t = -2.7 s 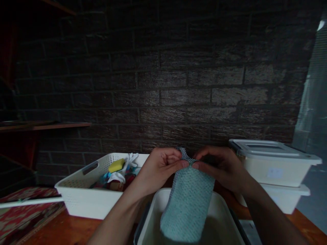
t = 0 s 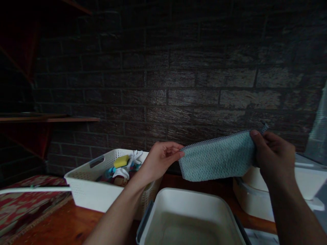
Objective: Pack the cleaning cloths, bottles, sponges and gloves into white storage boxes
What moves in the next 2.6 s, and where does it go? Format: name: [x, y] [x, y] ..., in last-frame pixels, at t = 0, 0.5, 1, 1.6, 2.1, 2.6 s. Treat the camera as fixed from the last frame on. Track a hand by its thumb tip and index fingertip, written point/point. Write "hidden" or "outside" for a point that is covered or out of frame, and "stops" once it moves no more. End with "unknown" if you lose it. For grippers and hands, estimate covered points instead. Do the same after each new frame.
teal cleaning cloth: [217, 158] [213, 166] [205, 189] [217, 198] [193, 196] [198, 192]
left hand: [187, 155]/[188, 152] [179, 153]/[178, 154] [179, 171]/[182, 169] [190, 158]/[201, 173] [197, 159]/[195, 170] [196, 177]/[194, 179]
right hand: [252, 136]/[255, 146] [240, 138]/[253, 122] [233, 179]/[224, 162] [220, 157]/[228, 166] [206, 183]/[203, 173] [204, 151]/[210, 162]

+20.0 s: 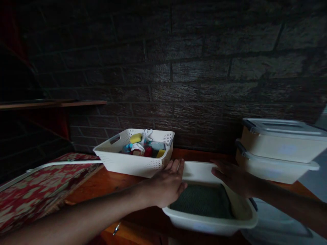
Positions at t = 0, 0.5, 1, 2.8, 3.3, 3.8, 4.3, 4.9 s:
blue dish soap bottle: [143, 143] [143, 143] [143, 143] [143, 143] [141, 141] [134, 125] [172, 131] [198, 142]
white gloves: [143, 141] [143, 141] [144, 141] [103, 147] stops
left hand: [186, 183]/[185, 163] [187, 184]/[185, 164] [148, 139]/[148, 139] unknown
right hand: [217, 174]/[209, 167] [220, 175]/[208, 169] [199, 154]/[195, 153] [162, 151]/[160, 154] [156, 152]/[159, 155] [153, 147]/[156, 143] [168, 144]/[164, 144] [202, 148]/[188, 141]

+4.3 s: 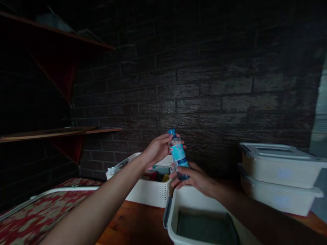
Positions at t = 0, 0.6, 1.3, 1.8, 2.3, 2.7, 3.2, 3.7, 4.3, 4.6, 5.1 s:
blue dish soap bottle: [179, 156] [207, 163] [211, 165] [207, 156] [210, 158] [206, 159] [200, 160] [195, 163] stops
left hand: [174, 135]/[181, 136] [198, 144]/[211, 148] [206, 159]/[210, 152] [205, 155]/[209, 146] [201, 149]/[206, 147] [200, 148]/[205, 147] [195, 145]/[196, 142] [196, 146]/[195, 144] [193, 145]/[194, 145] [191, 144]/[195, 148] [196, 146]/[194, 144]
right hand: [176, 167]/[172, 167] [203, 170]/[192, 164] [209, 171]/[202, 157] [207, 184]/[197, 156] [212, 189]/[201, 170] [204, 188]/[197, 170] [198, 191]/[193, 163] [199, 192]/[192, 178] [200, 190]/[192, 177] [200, 196]/[190, 179] [196, 191]/[193, 176]

